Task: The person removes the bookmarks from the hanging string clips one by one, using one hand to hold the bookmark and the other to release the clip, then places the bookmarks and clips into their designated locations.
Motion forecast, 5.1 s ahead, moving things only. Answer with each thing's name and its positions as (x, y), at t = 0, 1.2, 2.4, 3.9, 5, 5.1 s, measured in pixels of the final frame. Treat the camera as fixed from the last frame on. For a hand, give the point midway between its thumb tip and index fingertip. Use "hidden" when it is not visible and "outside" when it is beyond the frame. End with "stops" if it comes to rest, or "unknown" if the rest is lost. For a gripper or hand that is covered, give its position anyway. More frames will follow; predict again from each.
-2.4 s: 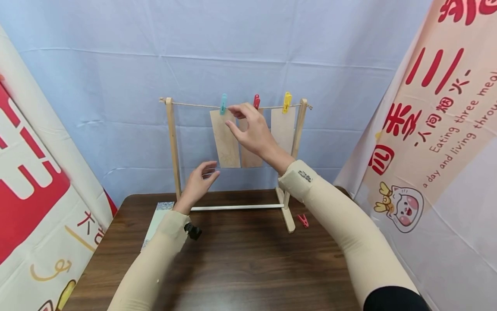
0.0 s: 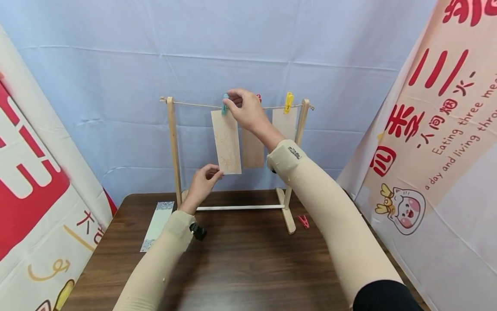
pale wooden bookmark: (227, 143) (226, 142) (223, 144) (218, 155) (213, 166) (214, 166)
teal clothespin: (225, 105) (225, 105) (226, 104) (229, 102) (245, 129) (246, 130)
left hand: (229, 171) (227, 171) (225, 172) (219, 183) (214, 195) (213, 195)
right hand: (231, 98) (229, 102) (231, 101) (236, 103) (251, 128) (252, 129)

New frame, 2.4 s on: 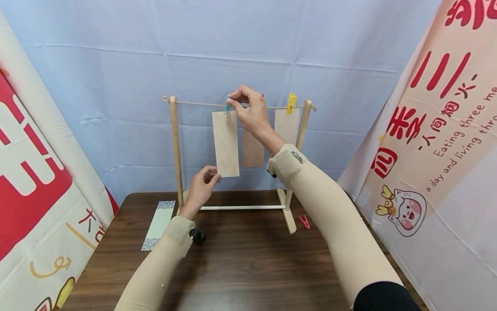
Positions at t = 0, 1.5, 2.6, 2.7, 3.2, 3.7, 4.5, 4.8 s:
pale wooden bookmark: (226, 144) (220, 155) (216, 166) (216, 166) (214, 170) (211, 173) (205, 181) (202, 185)
teal clothespin: (229, 105) (232, 102) (248, 129) (249, 130) (254, 137) (262, 143) (274, 154) (279, 158)
left hand: (226, 172) (221, 182) (215, 194) (215, 195) (213, 198) (210, 202) (202, 209) (199, 214)
right hand: (234, 101) (239, 103) (253, 128) (254, 130) (260, 137) (268, 143) (279, 154) (284, 158)

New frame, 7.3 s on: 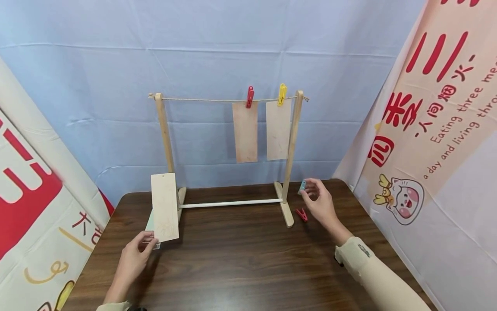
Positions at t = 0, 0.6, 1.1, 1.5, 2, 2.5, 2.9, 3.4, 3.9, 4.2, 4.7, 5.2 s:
pale wooden bookmark: (165, 207) (156, 209) (153, 213) (152, 214) (152, 217) (151, 219) (151, 221) (152, 222) (153, 223) stops
teal clothespin: (302, 187) (306, 192) (308, 195) (309, 196) (309, 199) (308, 202) (309, 205) (310, 209) stops
left hand: (163, 236) (154, 239) (149, 240) (147, 240) (147, 241) (144, 242) stops
right hand: (308, 186) (312, 191) (314, 194) (314, 196) (316, 199) (315, 202) (316, 205) (317, 208) stops

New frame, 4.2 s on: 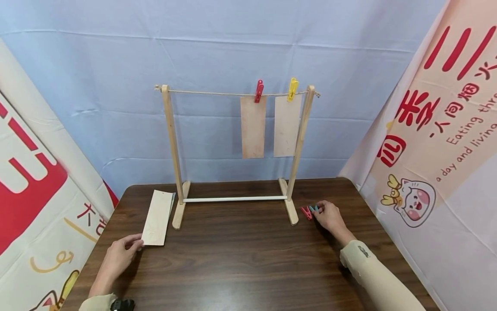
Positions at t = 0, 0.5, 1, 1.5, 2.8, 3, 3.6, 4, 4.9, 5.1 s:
left hand: (148, 238) (148, 238) (148, 239) (147, 238) (146, 239) (147, 239) (149, 234) (155, 230) (164, 220) (167, 218)
right hand: (321, 208) (320, 208) (321, 208) (320, 208) (321, 208) (321, 207) (322, 201) (321, 194) (317, 178) (317, 174)

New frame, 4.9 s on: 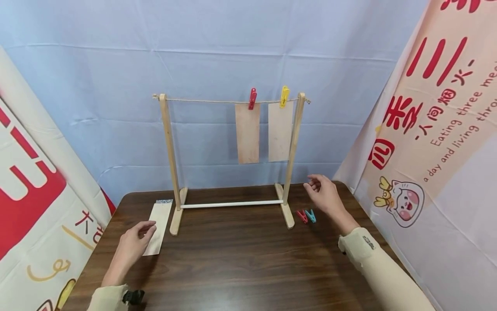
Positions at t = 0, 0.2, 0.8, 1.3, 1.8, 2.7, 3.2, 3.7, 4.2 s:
left hand: (161, 225) (165, 223) (171, 215) (178, 209) (187, 204) (207, 194) (216, 188) (224, 183) (230, 177)
right hand: (311, 181) (311, 177) (307, 166) (301, 158) (295, 151) (284, 135) (278, 125) (274, 115) (271, 108)

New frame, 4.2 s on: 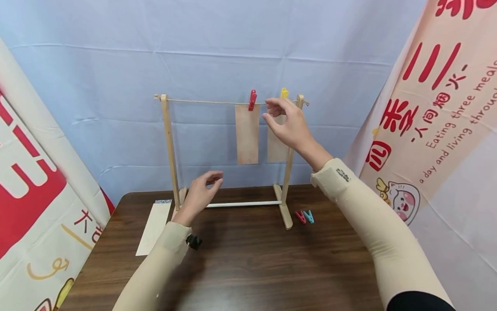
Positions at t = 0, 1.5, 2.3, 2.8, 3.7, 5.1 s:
left hand: (229, 177) (245, 163) (246, 165) (245, 162) (250, 167) (247, 171)
right hand: (270, 110) (258, 96) (257, 96) (257, 96) (259, 98) (263, 94)

